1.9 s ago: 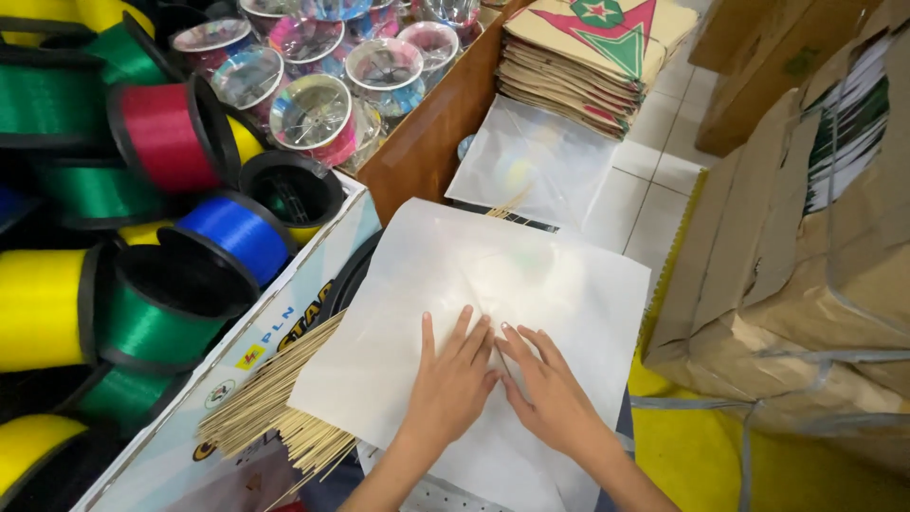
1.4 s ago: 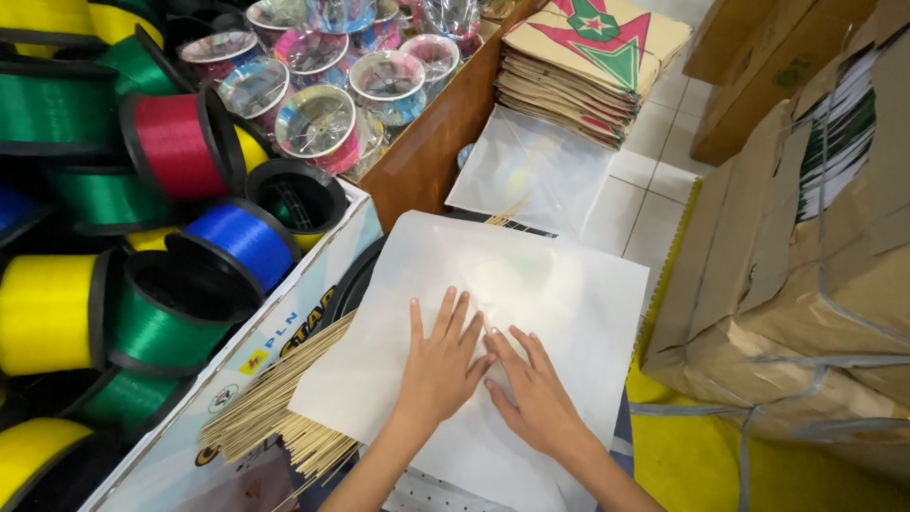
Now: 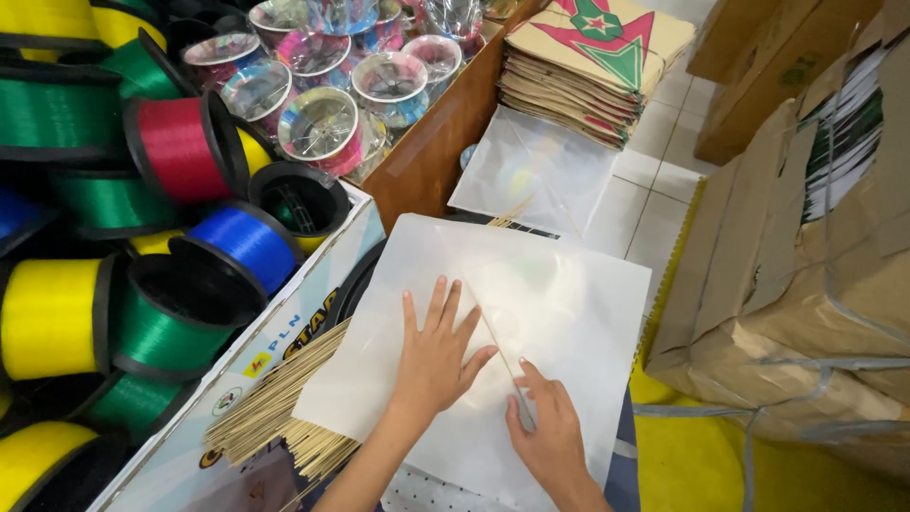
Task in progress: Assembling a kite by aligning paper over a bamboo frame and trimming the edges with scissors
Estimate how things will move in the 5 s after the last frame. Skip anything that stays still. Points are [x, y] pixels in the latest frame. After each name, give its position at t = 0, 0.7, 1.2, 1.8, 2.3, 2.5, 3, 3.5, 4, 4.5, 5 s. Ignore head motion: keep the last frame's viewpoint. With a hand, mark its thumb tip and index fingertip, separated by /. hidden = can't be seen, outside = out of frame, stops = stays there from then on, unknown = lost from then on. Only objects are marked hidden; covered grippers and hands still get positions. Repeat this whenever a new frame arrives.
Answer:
white kite sheet with bamboo spine: [476, 363] [476, 345] [479, 341] [481, 337] [486, 340] [485, 339] [484, 334] [483, 337] [479, 367] [473, 382] [468, 382]
left hand: [496, 347]/[478, 309] [498, 326]/[477, 288] [522, 348]/[498, 313] [520, 336]/[491, 301] [517, 309]/[481, 282] [512, 297]/[475, 274] [494, 291]/[461, 262] [483, 301]/[453, 269] [496, 351]/[468, 307] [485, 361]/[457, 316] [468, 341]/[444, 303]
right hand: [512, 401]/[521, 363] [527, 375]/[537, 344] [514, 373]/[518, 336] [511, 375]/[517, 337] [511, 374]/[519, 335] [509, 375]/[517, 335] [529, 384]/[537, 345] [533, 379]/[541, 349] [527, 428]/[531, 397] [515, 424]/[511, 393] [473, 401]/[479, 356]

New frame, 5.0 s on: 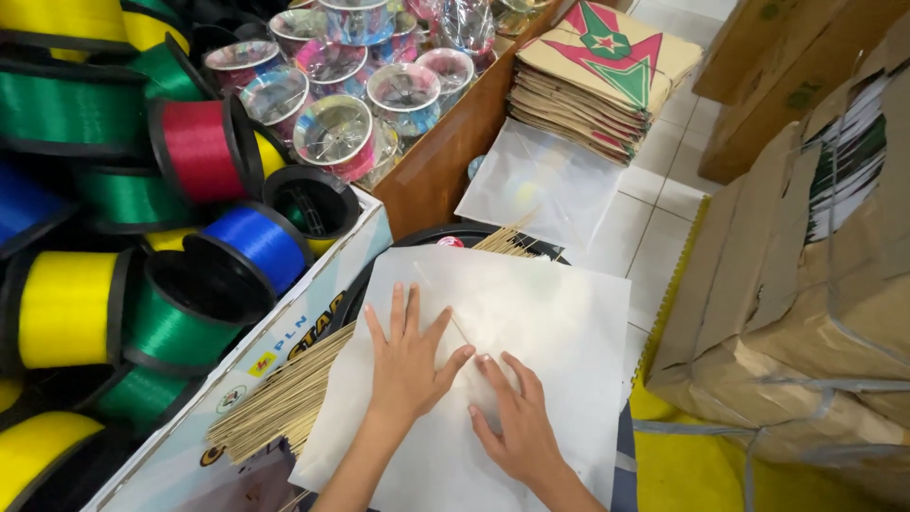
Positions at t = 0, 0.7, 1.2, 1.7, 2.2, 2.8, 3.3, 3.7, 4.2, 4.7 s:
white kite sheet with bamboo spine: [469, 387] [469, 385] [469, 386] [469, 388] [469, 388] [470, 390] [465, 390] [468, 392] [469, 384] [482, 361]
left hand: [471, 347]/[448, 308] [450, 313]/[432, 287] [450, 319]/[433, 290] [443, 307]/[433, 290] [451, 313]/[436, 296] [487, 376]/[472, 346] [459, 318]/[439, 301] [449, 323]/[442, 304] [450, 317]/[439, 295] [446, 316]/[436, 275]
right hand: [474, 407]/[481, 361] [474, 405]/[482, 361] [475, 404]/[483, 362] [472, 405]/[482, 362] [473, 406]/[482, 361] [471, 404]/[485, 353] [445, 361]/[458, 307] [462, 397]/[475, 341] [510, 425]/[531, 376] [530, 380]/[548, 340]

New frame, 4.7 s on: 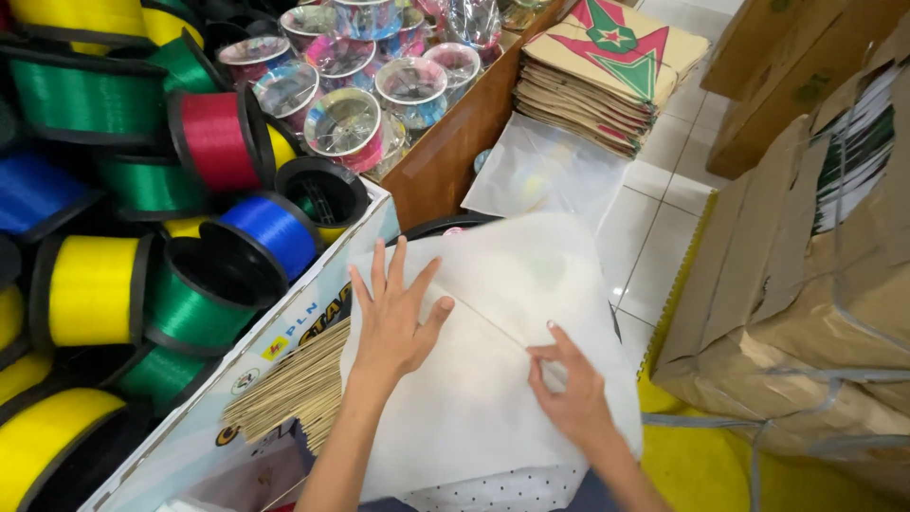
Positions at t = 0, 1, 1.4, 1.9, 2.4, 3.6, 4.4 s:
white kite sheet with bamboo spine: [486, 344] [481, 334] [476, 334] [474, 338] [476, 341] [469, 323] [444, 363]
left hand: [450, 297]/[441, 260] [492, 372]/[465, 325] [497, 380]/[462, 330] [494, 379]/[460, 327] [490, 379]/[460, 328] [521, 418]/[485, 323] [493, 371]/[459, 318]
right hand: [533, 365]/[551, 325] [497, 335]/[481, 317] [491, 356]/[478, 306] [525, 326]/[521, 276] [552, 294]/[549, 253] [536, 271]/[530, 245] [522, 239]/[525, 215]

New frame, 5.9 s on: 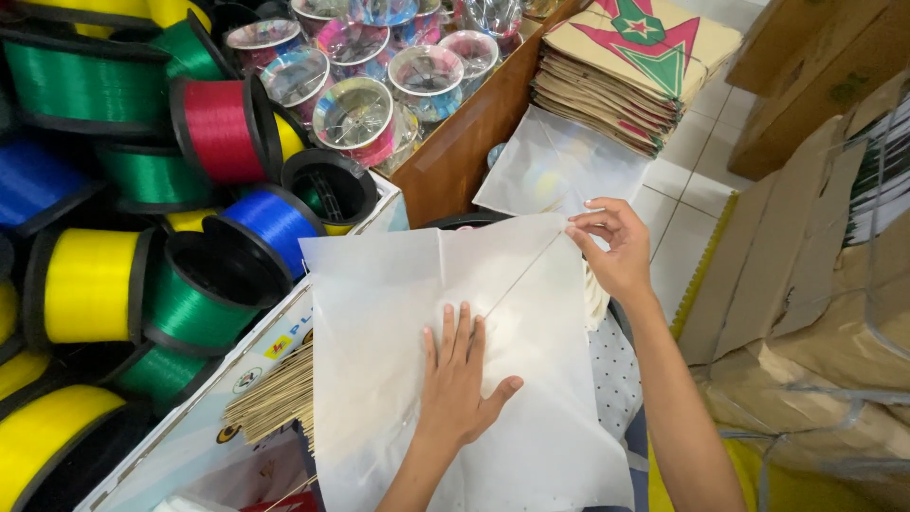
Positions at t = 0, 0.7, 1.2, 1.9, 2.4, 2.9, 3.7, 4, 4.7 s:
right hand: [570, 229]/[585, 207] [575, 216]/[585, 193] [572, 206]/[580, 182] [506, 330]/[482, 290] [522, 303]/[502, 257] [539, 268]/[522, 226] [556, 231]/[564, 185] [557, 266]/[550, 213] [551, 248]/[544, 203]

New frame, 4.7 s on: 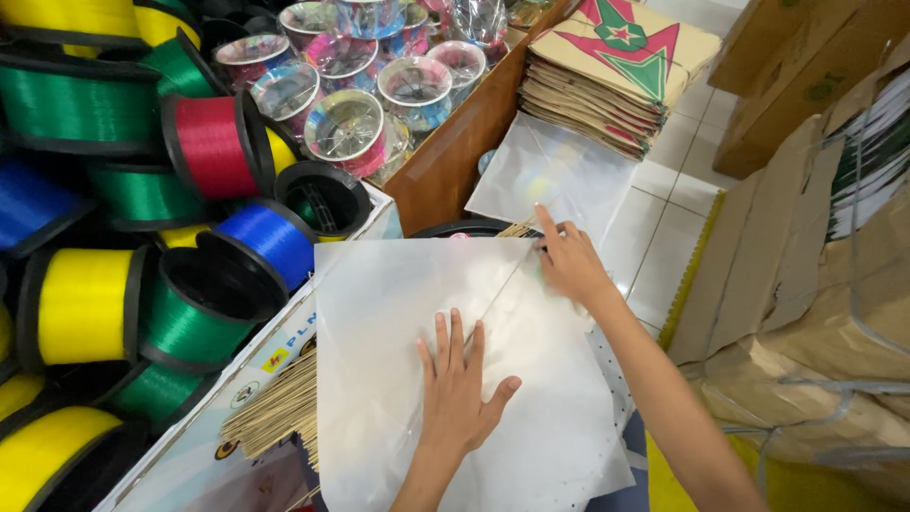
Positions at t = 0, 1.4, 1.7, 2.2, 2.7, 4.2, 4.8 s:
white kite sheet with bamboo spine: [458, 373] [507, 346] [528, 361] [518, 364] stops
left hand: [519, 378]/[479, 322] [383, 297]/[342, 274] [387, 299]/[375, 296] [405, 296]/[390, 285] [408, 268]/[393, 256] [356, 286]/[391, 280] [353, 287]/[396, 276]
right hand: [544, 253]/[536, 208] [599, 196]/[616, 170] [605, 215]/[625, 190] [623, 243]/[643, 218] [620, 253]/[640, 229] [431, 340]/[429, 291] [423, 334]/[423, 280]

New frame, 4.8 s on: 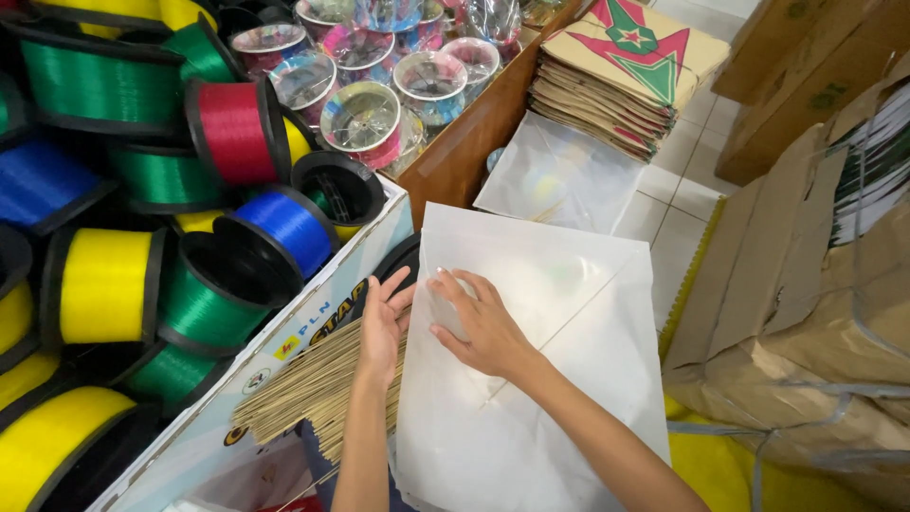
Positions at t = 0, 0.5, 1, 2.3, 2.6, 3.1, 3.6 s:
white kite sheet with bamboo spine: [532, 358] [533, 364] [532, 361] [522, 333] [503, 272] [459, 314] [460, 346]
left hand: [368, 278]/[408, 269] [361, 281]/[402, 269] [414, 279]/[402, 266] [400, 266]/[378, 250] [373, 270]/[346, 260] [344, 361]/[309, 362] [374, 449]/[334, 452]
right hand: [435, 328]/[437, 274] [424, 318]/[432, 260] [483, 319]/[493, 265] [610, 218]/[619, 191] [596, 207]/[633, 175] [593, 286]/[629, 248] [613, 277]/[635, 261]

